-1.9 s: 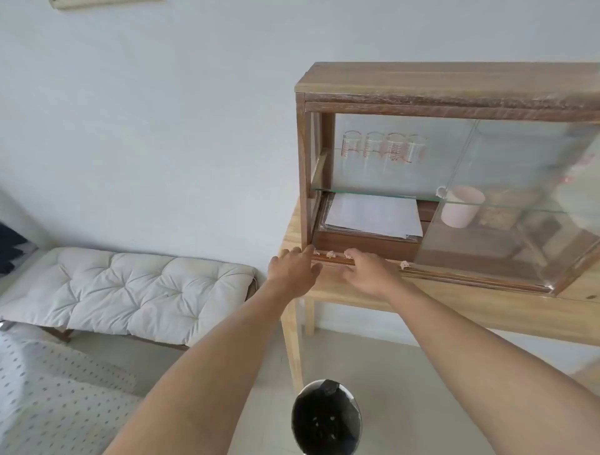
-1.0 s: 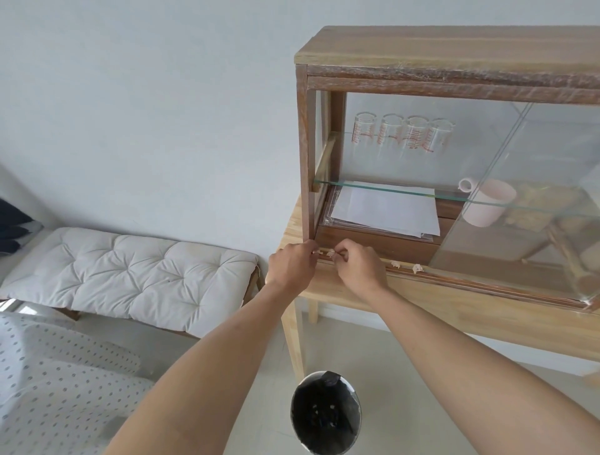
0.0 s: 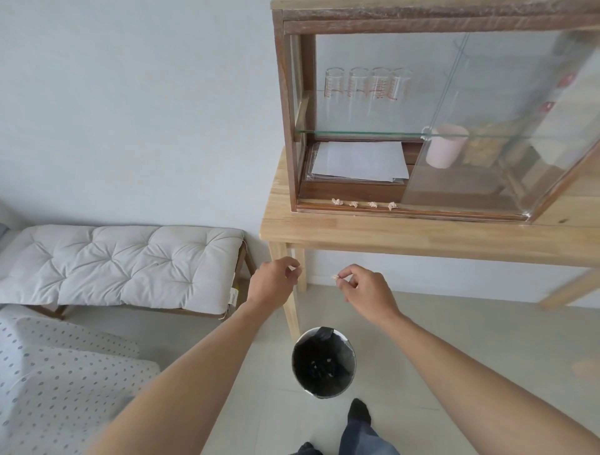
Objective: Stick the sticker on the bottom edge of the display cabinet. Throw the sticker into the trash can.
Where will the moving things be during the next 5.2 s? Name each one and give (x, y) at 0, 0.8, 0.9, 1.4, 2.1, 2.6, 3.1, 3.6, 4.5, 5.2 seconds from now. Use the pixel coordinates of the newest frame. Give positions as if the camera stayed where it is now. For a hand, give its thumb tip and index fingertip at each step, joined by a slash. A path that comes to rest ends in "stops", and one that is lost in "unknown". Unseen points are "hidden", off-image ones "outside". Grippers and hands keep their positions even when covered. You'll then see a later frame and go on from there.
small crumpled white sticker: (292, 268) (314, 315) (315, 316) hidden hidden hidden hidden hidden hidden hidden
small crumpled white sticker: (336, 278) (339, 323) (340, 323) hidden hidden hidden hidden hidden hidden hidden
small crumpled white sticker: (337, 202) (337, 202) (337, 202) (337, 202) (337, 202) (337, 202) (337, 202) (343, 204) (326, 271) (328, 323)
small crumpled white sticker: (353, 204) (353, 204) (353, 204) (353, 204) (353, 204) (353, 204) (353, 204) (355, 206) (351, 270) (348, 331)
left hand: (297, 267)/(298, 266) (312, 314)/(314, 314) (314, 315)/(316, 312) (315, 311)/(312, 303) (327, 249)/(324, 234) (337, 216)/(333, 201) (340, 204)/(340, 194) (339, 203)/(339, 202) (321, 271)/(322, 269) (321, 307)/(320, 305)
right hand: (337, 277)/(339, 281) (343, 324)/(343, 327) (342, 322)/(344, 323) (349, 316)/(349, 310) (355, 248)/(356, 245) (357, 212)/(357, 206) (356, 205)/(354, 201) (356, 206)/(357, 210) (352, 268)/(353, 272) (353, 322)/(351, 318)

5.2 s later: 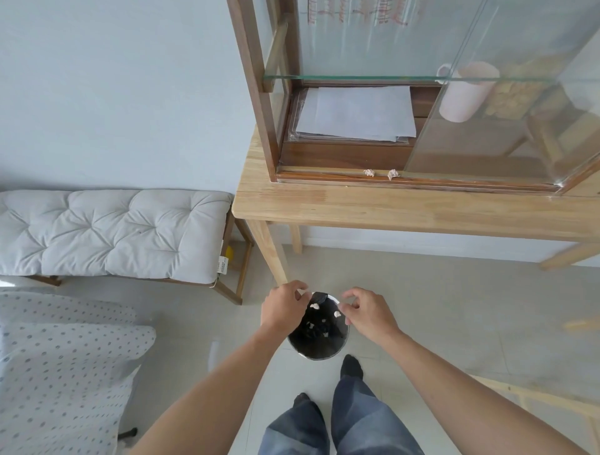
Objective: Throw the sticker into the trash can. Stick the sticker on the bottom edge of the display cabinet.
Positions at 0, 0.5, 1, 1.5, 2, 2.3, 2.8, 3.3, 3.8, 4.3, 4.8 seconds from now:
small crumpled white sticker: (369, 173) (369, 173) (369, 173) (369, 173) (369, 173) (369, 173) (370, 172) (341, 198) (314, 246) (304, 279) hidden
small crumpled white sticker: (393, 174) (393, 174) (393, 174) (393, 174) (393, 174) (392, 175) (391, 175) (375, 200) (342, 258) (331, 291) hidden
left hand: (307, 289)/(307, 285) (303, 286)/(301, 280) (309, 249)/(307, 242) (325, 208)/(323, 201) (359, 178)/(357, 168) (371, 174)/(369, 160) (370, 171)/(369, 170) (349, 196)/(347, 196) (318, 246)/(317, 246) (307, 277)/(307, 276) (305, 274)/(301, 266)
right hand: (342, 304)/(340, 299) (350, 290)/(352, 284) (357, 250)/(357, 247) (375, 202)/(375, 199) (382, 173)/(384, 168) (390, 178)/(391, 165) (393, 175)/(392, 176) (376, 200)/(377, 202) (342, 260)/(342, 261) (331, 290)/(333, 290) (336, 285)/(339, 277)

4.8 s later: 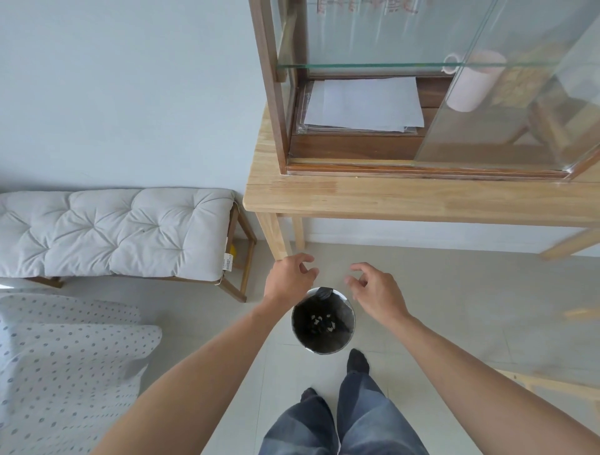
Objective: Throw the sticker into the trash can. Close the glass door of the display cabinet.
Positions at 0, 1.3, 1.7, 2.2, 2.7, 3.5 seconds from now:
sliding glass cabinet door: (527, 71) (527, 71) (571, 58) (534, 55) (421, 60) (415, 55)
left hand: (316, 266)/(311, 258) (302, 161)/(264, 122) (317, 160)/(268, 116) (315, 162)/(268, 116) (313, 165)/(267, 119) (308, 166)/(272, 119)
right hand: (348, 276)/(349, 269) (466, 130)/(474, 100) (489, 89)/(562, 7) (434, 91)/(499, 10) (354, 88)/outside (391, 128)/(393, 34)

